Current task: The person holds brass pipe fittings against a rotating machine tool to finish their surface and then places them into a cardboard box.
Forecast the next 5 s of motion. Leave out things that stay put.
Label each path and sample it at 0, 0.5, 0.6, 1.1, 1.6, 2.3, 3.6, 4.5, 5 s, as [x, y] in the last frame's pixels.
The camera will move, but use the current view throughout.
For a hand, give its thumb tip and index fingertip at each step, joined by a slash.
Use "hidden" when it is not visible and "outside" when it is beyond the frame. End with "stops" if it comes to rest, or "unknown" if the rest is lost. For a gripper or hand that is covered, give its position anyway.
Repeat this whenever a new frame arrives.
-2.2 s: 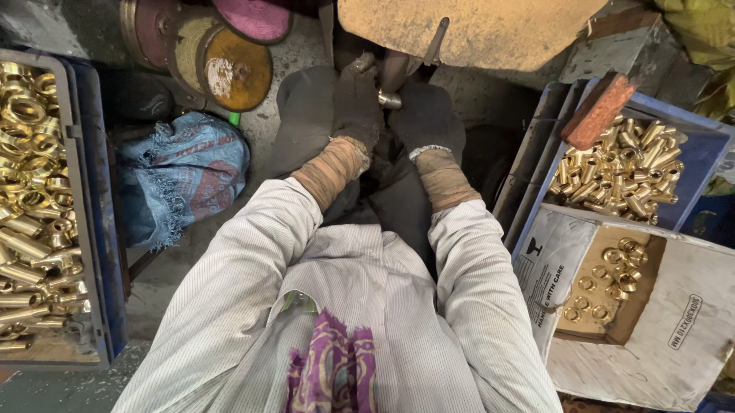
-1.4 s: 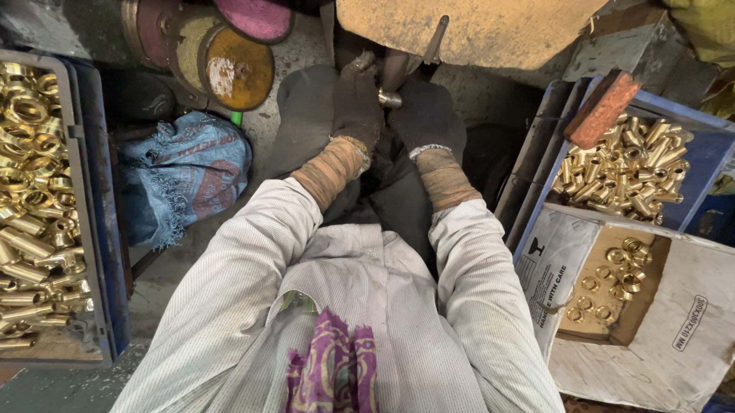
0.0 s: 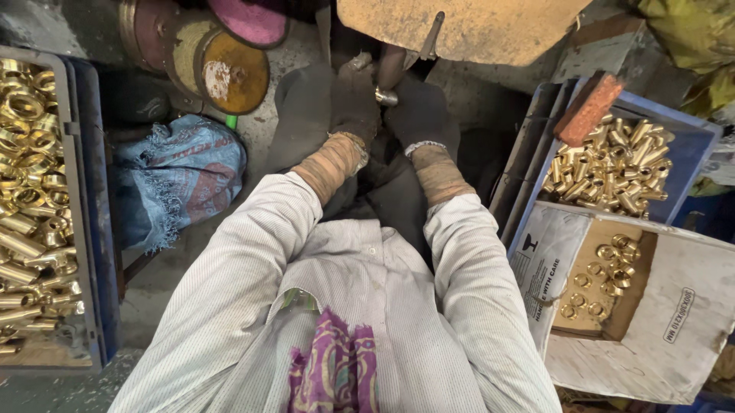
steel mandrel rod: [392, 99] [391, 131] [387, 164] [379, 230] [391, 130] [384, 98] [384, 118] [301, 180] [402, 223]
brass ring fitting: [380, 95] [380, 121] [377, 147] [375, 198] [381, 121] [375, 94] [374, 113] [81, 154] hidden
left hand: [364, 69]/[367, 56] [376, 89]/[384, 75] [379, 127]/[394, 110] [360, 180]/[390, 186] [375, 95]/[379, 76] [358, 64]/[359, 45] [363, 83]/[368, 76] [106, 158]/[84, 149] unknown
right hand: [391, 97]/[389, 82] [378, 146]/[393, 126] [370, 193]/[383, 167] [372, 247]/[352, 220] [385, 128]/[394, 128] [380, 104]/[389, 96] [380, 123]/[384, 109] [303, 187]/[308, 177] [373, 232]/[384, 214]

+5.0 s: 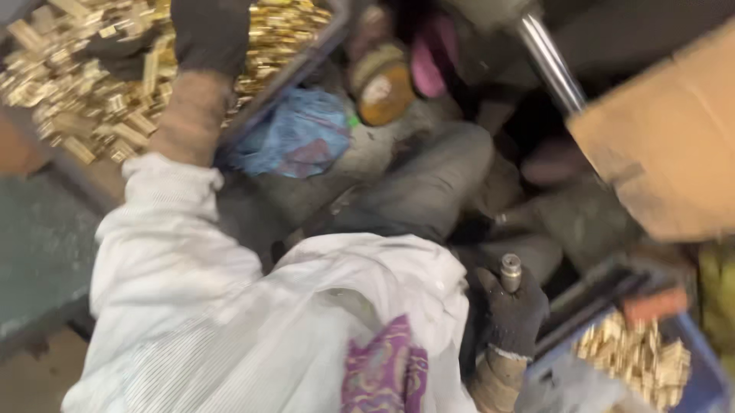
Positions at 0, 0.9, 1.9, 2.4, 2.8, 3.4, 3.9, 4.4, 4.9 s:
steel mandrel rod: [511, 275] outside outside [600, 307] [525, 270] [515, 280] [510, 274] [509, 266] [516, 275]
brass ring fitting: hidden hidden outside [553, 259] [529, 259] [517, 261] [515, 260] [514, 250] [520, 257]
orange polishing compound bar: [655, 305] [655, 305] [655, 305] [655, 305] [655, 305] [720, 294] [577, 236] [524, 190] [655, 265]
right hand: [481, 268]/[497, 259] outside outside [561, 297]/[587, 286] [496, 268]/[511, 256] [692, 279]/outside [559, 241]/[618, 233] [506, 199]/[537, 190] [619, 254]/[684, 264]

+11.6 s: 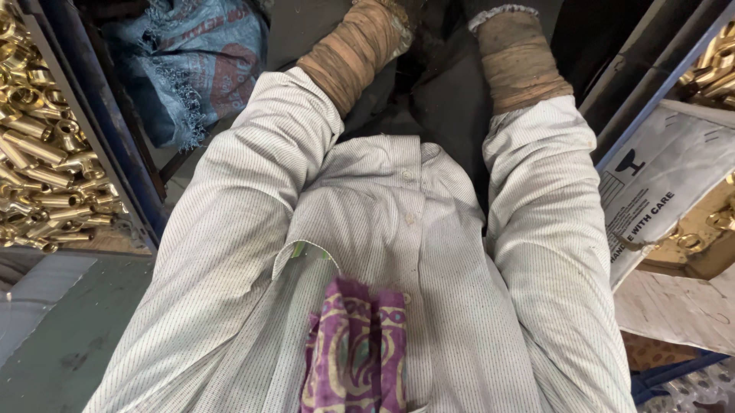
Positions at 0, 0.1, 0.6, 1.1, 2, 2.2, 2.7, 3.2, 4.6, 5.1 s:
steel mandrel rod: hidden hidden [430, 35] [433, 97] outside outside outside outside [370, 109] [349, 90]
brass ring fitting: hidden hidden [419, 9] [428, 55] outside outside outside outside [351, 71] hidden

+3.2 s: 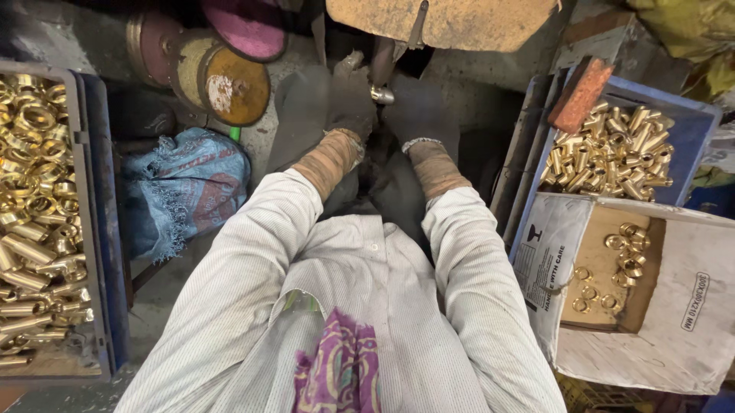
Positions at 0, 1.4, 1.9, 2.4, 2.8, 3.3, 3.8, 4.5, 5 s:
steel mandrel rod: [387, 96] [341, 216] [324, 204] [387, 191] outside [612, 273] [712, 294] [450, 209] [406, 228]
brass ring fitting: [376, 93] [326, 192] hidden hidden hidden hidden hidden hidden hidden
brass ring fitting: hidden hidden hidden hidden hidden hidden hidden [403, 200] [402, 215]
left hand: [361, 75]/[362, 60] [320, 199]/[338, 173] outside unknown
right hand: [390, 100]/[391, 87] [330, 248]/[323, 223] [325, 236]/[314, 215] [374, 229]/[363, 201] [671, 275]/[672, 278] [610, 285]/[617, 274] [660, 295]/[683, 286] [438, 226]/[440, 203] [407, 245]/[401, 218]

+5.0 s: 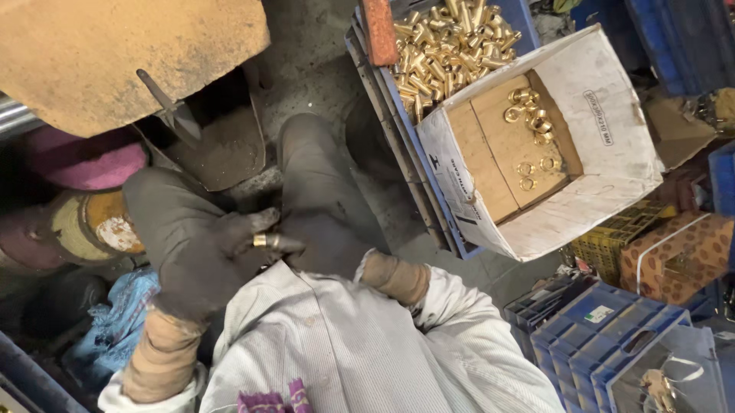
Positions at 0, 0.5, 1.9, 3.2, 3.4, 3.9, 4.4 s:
steel mandrel rod: [283, 243] [288, 232] [288, 231] [280, 228] [281, 226] [259, 207] [216, 170]
brass ring fitting: [261, 240] [275, 223] [272, 226] [266, 219] [266, 217] [241, 199] [200, 170]
orange polishing compound bar: [379, 30] [379, 30] [266, 162] [380, 3] [376, 7] [351, 36] [351, 36]
left hand: [271, 251]/[275, 218] [268, 237]/[281, 203] [253, 232]/[275, 207] [254, 228]/[270, 193] [255, 223]/[269, 194] [226, 198]/[234, 183] [176, 162]/[171, 141]
right hand: [294, 256]/[273, 239] [290, 250]/[273, 243] [256, 165]/[239, 141] [358, 19]/outside [364, 20]/outside [257, 232]/[237, 199] [219, 175]/[212, 163]

